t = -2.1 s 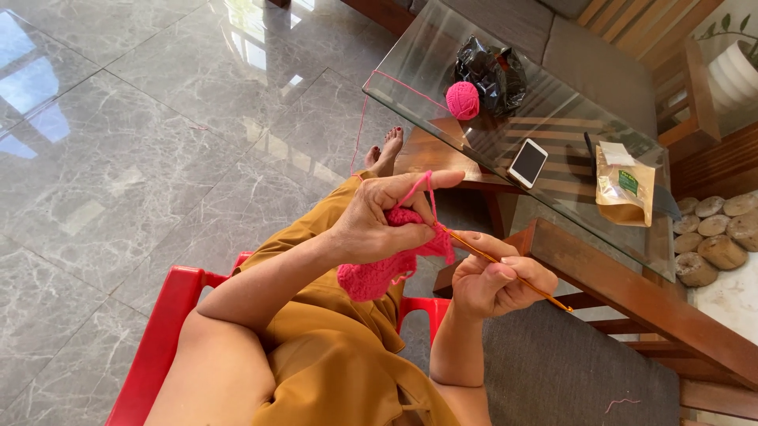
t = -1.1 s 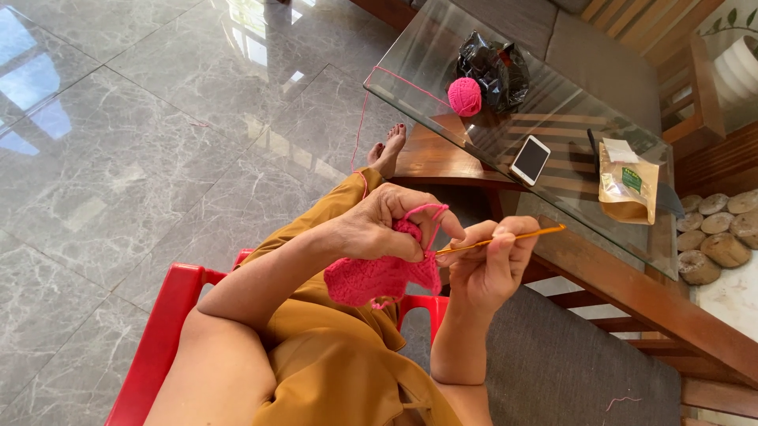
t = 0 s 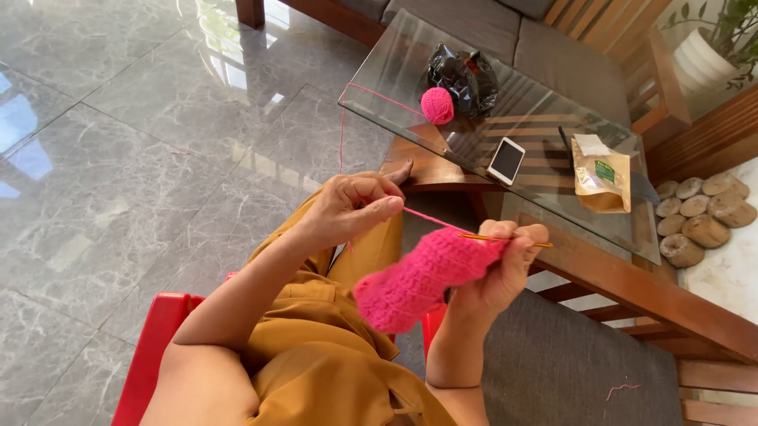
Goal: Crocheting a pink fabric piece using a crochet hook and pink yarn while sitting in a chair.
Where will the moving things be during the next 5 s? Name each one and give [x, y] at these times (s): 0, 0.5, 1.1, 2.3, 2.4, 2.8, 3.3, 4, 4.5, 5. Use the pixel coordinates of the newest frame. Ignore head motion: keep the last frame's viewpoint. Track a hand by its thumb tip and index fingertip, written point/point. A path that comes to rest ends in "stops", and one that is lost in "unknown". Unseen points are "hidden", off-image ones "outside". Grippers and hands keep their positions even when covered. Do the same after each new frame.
pink crocheted fabric piece: [420, 278] [400, 282] [390, 273] [392, 273] [386, 273] [379, 275] [364, 281] [363, 294] [362, 298] [371, 304]
orange crochet hook: [506, 240] [476, 242] [462, 231] [461, 246] [467, 250] [484, 258] [488, 267] [495, 260] [489, 250] [494, 256]
left hand: [403, 207]/[389, 222] [420, 221]/[422, 162] [422, 253]/[422, 155] [432, 245]/[428, 164] [428, 241]/[423, 160] [424, 242]/[421, 161] [406, 240]/[431, 189] [404, 253]/[431, 228] [405, 251]/[425, 234] [411, 263]/[430, 241]
right hand: [526, 240]/[516, 240] [497, 239]/[492, 239] [481, 233]/[476, 233] [469, 261]/[473, 254] [474, 263]/[479, 255] [496, 270]/[498, 262] [496, 276]/[500, 268] [508, 259]/[507, 256] [508, 251]/[503, 247] [513, 259]/[508, 253]

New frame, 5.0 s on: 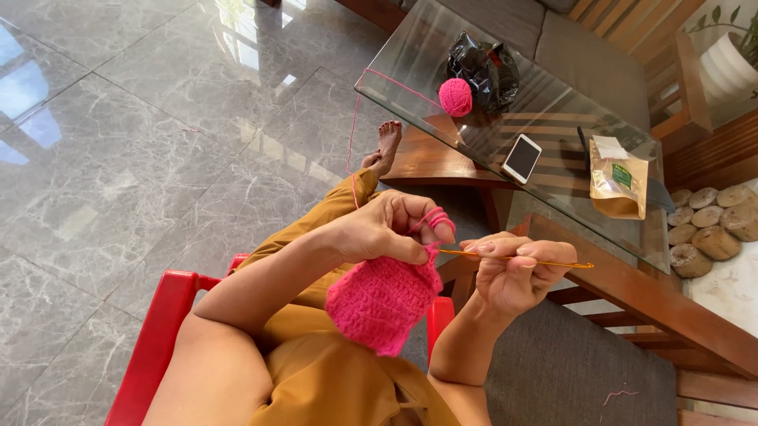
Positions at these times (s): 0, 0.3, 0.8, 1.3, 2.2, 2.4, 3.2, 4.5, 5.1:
pink crocheted fabric piece: [383, 298] [385, 291] [417, 264] [468, 299] [450, 279] [442, 281] [414, 276] [388, 266] [393, 253]
orange crochet hook: [513, 258] [504, 245] [470, 227] [542, 243] [517, 237] [511, 235] [514, 243] [520, 237] [504, 277]
left hand: [426, 259]/[447, 238] [432, 251]/[449, 229] [459, 226]/[454, 176] [415, 212]/[398, 215] [419, 191]/[447, 167] [448, 225]/[446, 204] [457, 257]/[428, 132] [444, 243]/[453, 172] [440, 228]/[454, 190]
right hand: [533, 263]/[527, 256] [522, 242]/[516, 238] [476, 224]/[474, 228] [559, 233]/[546, 237] [543, 234]/[534, 236] [533, 230]/[527, 235] [530, 239]/[525, 247] [542, 238]/[533, 236] [503, 260]/[498, 274]

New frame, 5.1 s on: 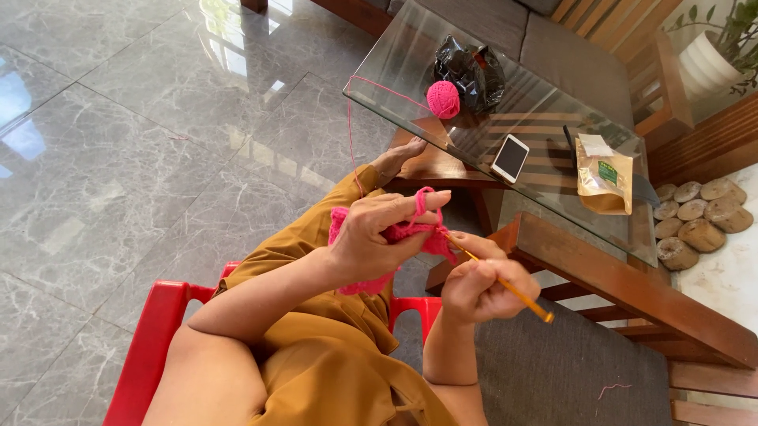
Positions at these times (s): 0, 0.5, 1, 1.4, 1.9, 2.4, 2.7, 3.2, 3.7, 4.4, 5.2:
pink crocheted fabric piece: [385, 254] [386, 274] [371, 262] [390, 261] [387, 276] [385, 277] [383, 269] [365, 266] [366, 276] [387, 267] [413, 258]
orange crochet hook: [495, 275] [453, 250] [496, 247] [474, 231] [440, 244] [442, 245] [465, 244] [493, 253] [475, 234] [481, 222] [496, 217]
left hand: [431, 228]/[443, 191] [435, 240]/[433, 157] [419, 241]/[447, 182] [430, 248]/[440, 179] [432, 236]/[426, 165] [437, 240]/[431, 163] [426, 248]/[432, 168] [407, 249]/[439, 200] [414, 257]/[423, 249] [436, 231]/[438, 212] [443, 234]/[398, 126]
right hand: [494, 258]/[489, 272] [450, 264]/[460, 257] [515, 248]/[510, 247] [494, 235]/[491, 236] [432, 246]/[444, 250] [434, 250]/[445, 249] [476, 259]/[481, 254] [512, 260]/[508, 256] [496, 233]/[490, 229] [502, 216]/[498, 216] [517, 222]/[513, 220]

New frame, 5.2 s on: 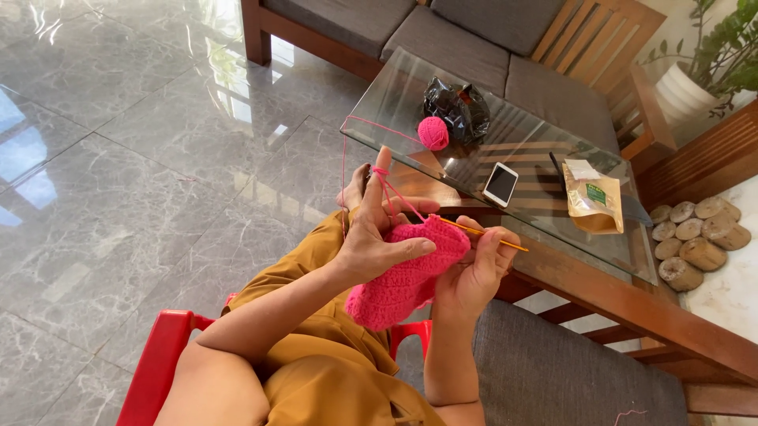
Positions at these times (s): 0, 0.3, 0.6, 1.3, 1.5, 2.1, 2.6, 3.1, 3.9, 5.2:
pink crocheted fabric piece: [405, 275] [398, 271] [387, 276] [388, 281] [384, 281] [383, 284] [378, 284] [379, 290] [363, 290] [381, 288]
orange crochet hook: [481, 233] [476, 241] [454, 237] [453, 245] [452, 244] [435, 258] [452, 249] [447, 255] [484, 273] [456, 246]
left hand: [430, 249]/[385, 154] [429, 236]/[395, 146] [428, 243]/[398, 157] [429, 255]/[398, 163] [427, 258]/[390, 162] [430, 245]/[373, 149] [427, 260]/[384, 160] [424, 265]/[395, 166] [413, 277]/[405, 163] [425, 266]/[415, 177]
right hand: [500, 236]/[497, 236] [489, 243]/[489, 245] [470, 236]/[469, 239] [465, 245]/[465, 247] [466, 242]/[465, 244] [424, 258]/[435, 260] [462, 251]/[462, 253] [449, 258]/[448, 257] [496, 278]/[497, 272] [478, 250]/[470, 245]

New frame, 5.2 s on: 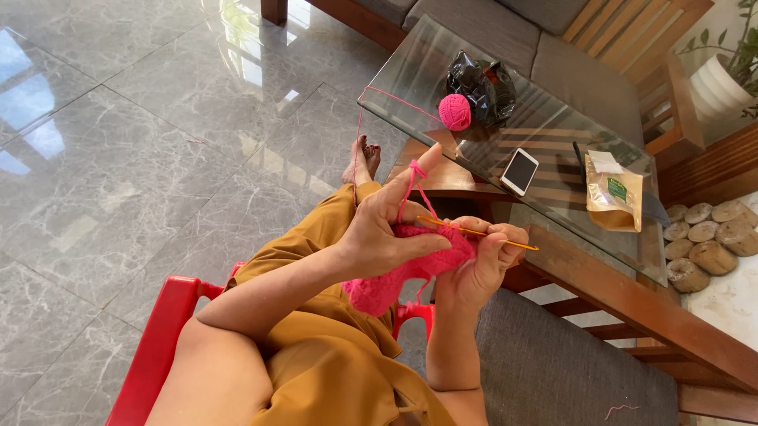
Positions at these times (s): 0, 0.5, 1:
orange crochet hook: [478, 233] [456, 239] [470, 253]
left hand: [448, 253]/[447, 158] [446, 239]/[428, 156] [439, 243]/[430, 145]
right hand: [502, 240]/[493, 233] [446, 243]/[458, 245] [479, 260]/[489, 260]

